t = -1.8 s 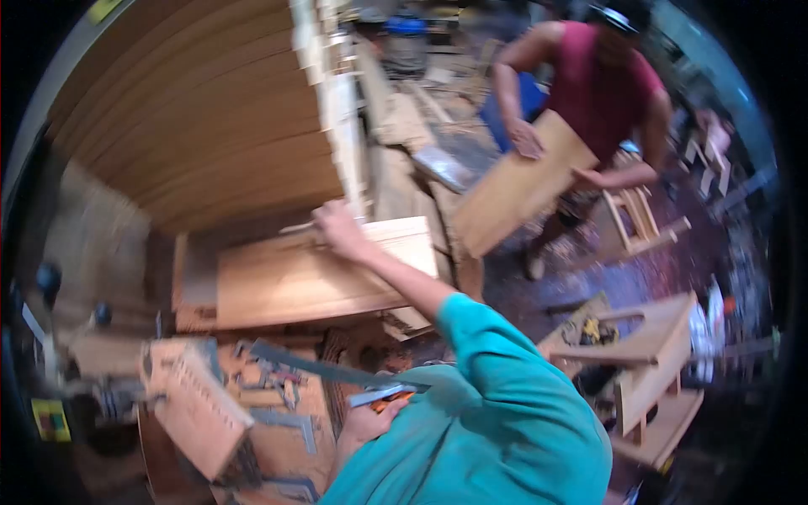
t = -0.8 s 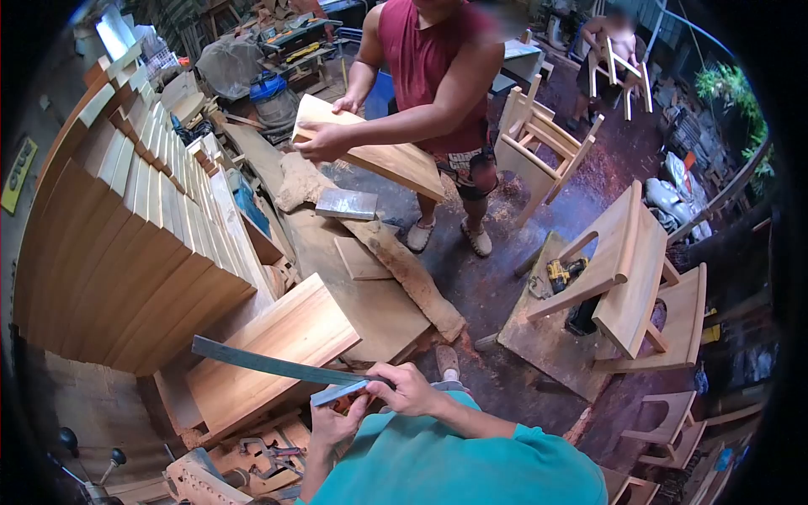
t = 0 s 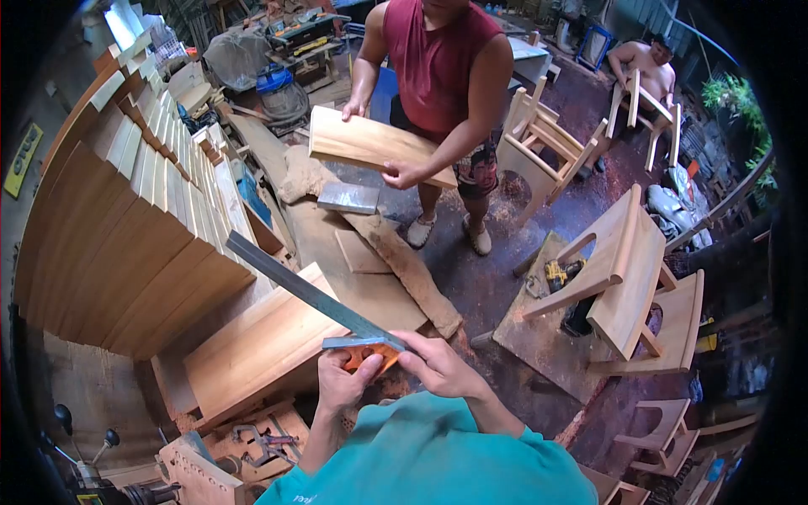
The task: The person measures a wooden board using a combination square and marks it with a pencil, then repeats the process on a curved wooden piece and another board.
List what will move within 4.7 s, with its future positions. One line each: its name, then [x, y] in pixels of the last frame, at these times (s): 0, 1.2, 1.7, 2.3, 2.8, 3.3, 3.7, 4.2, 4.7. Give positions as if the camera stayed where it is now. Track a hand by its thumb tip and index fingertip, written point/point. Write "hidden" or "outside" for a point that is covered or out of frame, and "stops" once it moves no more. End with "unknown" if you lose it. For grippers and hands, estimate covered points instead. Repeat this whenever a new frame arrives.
orange combination square with steel blade: [338, 313] [333, 318] [330, 323] [328, 329] [327, 359] [304, 379] [316, 376] [348, 351] [333, 351]
left hand: [378, 355]/[377, 342] [358, 342]/[358, 339] [371, 352]/[367, 343] [378, 376]/[387, 338] [354, 363]/[368, 348] [326, 386]/[340, 373] [298, 390]/[312, 374] [342, 356]/[356, 348] [318, 354]/[340, 345]
right hand: [402, 350]/[389, 331] [402, 338]/[387, 334] [398, 346]/[409, 344] [414, 346]/[420, 346] [405, 346]/[383, 335] [425, 360]/[399, 351] [462, 346]/[445, 341] [381, 353]/[394, 340] [348, 345]/[378, 339]

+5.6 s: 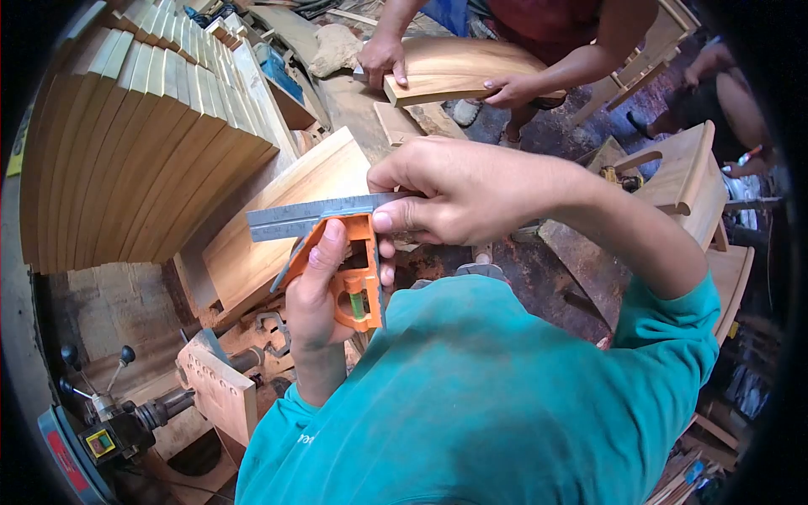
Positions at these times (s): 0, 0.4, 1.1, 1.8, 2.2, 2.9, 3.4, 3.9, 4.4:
orange combination square with steel blade: [364, 221] [352, 221] [357, 218] [352, 220] [354, 219] [350, 219] [355, 215] [361, 234] [370, 253]
left hand: [319, 219]/[368, 214] [305, 217]/[353, 213] [307, 215]/[358, 211] [310, 212]/[362, 203] [308, 213]/[359, 203] [308, 211]/[360, 199] [303, 215]/[354, 199] [304, 234]/[360, 217] [314, 255]/[370, 242]
right hand: [381, 229]/[410, 228] [369, 204]/[390, 236] [371, 192]/[388, 232] [358, 204]/[376, 227] [365, 191]/[388, 222] [366, 204]/[383, 223] [383, 203]/[387, 228] [409, 223]/[397, 243] [420, 245]/[399, 260]

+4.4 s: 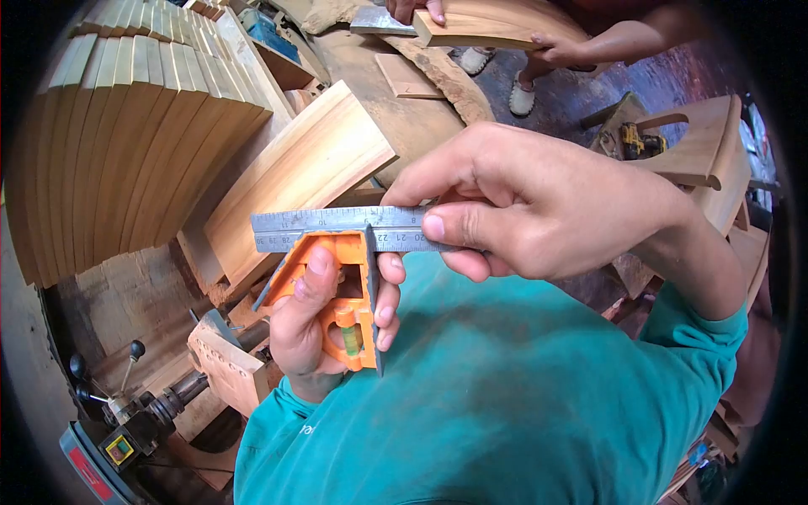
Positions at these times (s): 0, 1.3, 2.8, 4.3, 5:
orange combination square with steel blade: [364, 240] [374, 254] [378, 242] [411, 247] [423, 241]
left hand: [294, 247]/[364, 224] [294, 264]/[372, 230] [325, 242]/[397, 222] [345, 252]/[404, 228] [361, 245]/[421, 226]
right hand: [429, 230]/[402, 246] [459, 247]/[424, 272] [425, 225]/[441, 241] [466, 233]/[481, 252] [457, 228]/[475, 249]

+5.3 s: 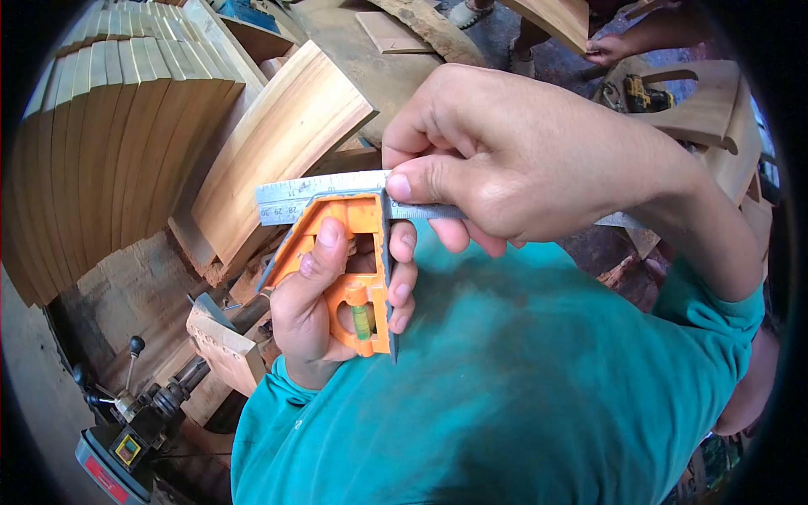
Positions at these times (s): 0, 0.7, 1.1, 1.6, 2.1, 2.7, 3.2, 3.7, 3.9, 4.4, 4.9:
orange combination square with steel blade: [369, 207] [369, 205] [377, 190] [378, 154] [408, 148] [410, 120] [385, 149] [330, 220] [242, 228] [397, 48] [340, 115]
right hand: [405, 183]/[429, 213] [430, 185]/[440, 218] [422, 166]/[440, 199] [414, 142]/[425, 166] [440, 135]/[445, 151] [445, 99]/[454, 117] [423, 98]/[414, 126] [352, 150]/[326, 130] [383, 162]/[352, 144] [406, 64]/[373, 38] [306, 47]/[296, 40]

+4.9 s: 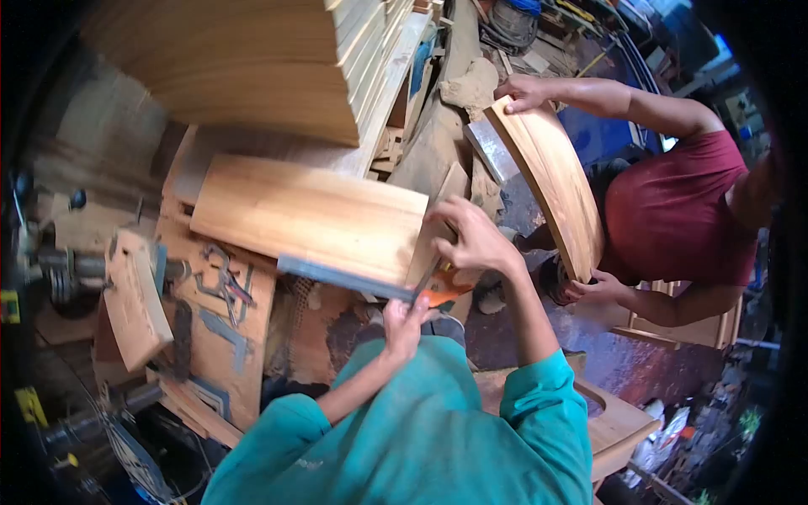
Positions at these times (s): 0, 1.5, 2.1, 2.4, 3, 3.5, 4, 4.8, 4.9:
orange combination square with steel blade: [391, 290] [393, 266] [383, 265] [382, 264] [378, 266] [381, 265] [389, 269] stops
wooden pencil: hidden [349, 118] [319, 190] [320, 193] [318, 208] [333, 184] [472, 237] stops
left hand: [428, 297]/[423, 284] [403, 267]/[410, 264] [404, 273]/[410, 270] [400, 272]/[410, 270] [400, 272]/[411, 274] [405, 278]/[414, 275] [399, 279]/[407, 273] [354, 284]/[354, 255] [354, 284]/[354, 257]
right hand: [433, 241]/[434, 222] [349, 164]/[357, 167] [292, 225]/[290, 222] [289, 226]/[291, 223] [292, 233]/[289, 231] [299, 212]/[300, 217] [421, 240]/[423, 238] stops

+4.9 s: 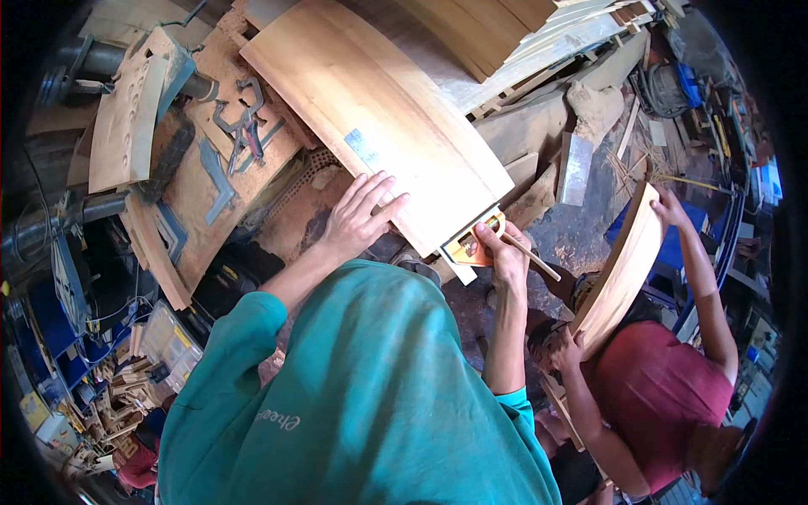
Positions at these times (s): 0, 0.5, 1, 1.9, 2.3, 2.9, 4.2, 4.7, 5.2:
orange combination square with steel blade: [429, 227] [427, 227] [422, 221] [415, 219] [419, 221] [415, 216] [480, 192] [480, 188] [485, 187]
wooden pencil: [530, 255] [527, 256] [481, 203] [404, 115] [394, 96] [383, 80] [556, 242] [559, 241] [564, 234]
left hand: [384, 216]/[406, 192] [387, 214]/[406, 194] [389, 208]/[404, 192] [386, 211]/[402, 193] [385, 211]/[403, 193] [385, 211]/[403, 195] [443, 171]/[461, 140] unknown
right hand: [478, 222]/[481, 220] [479, 222]/[483, 222] [437, 142]/[432, 128] [354, 129]/[361, 127] [350, 123]/[358, 122] [347, 118]/[355, 120] [532, 196]/[524, 199] [537, 193]/[528, 196] [536, 193]/[531, 195]

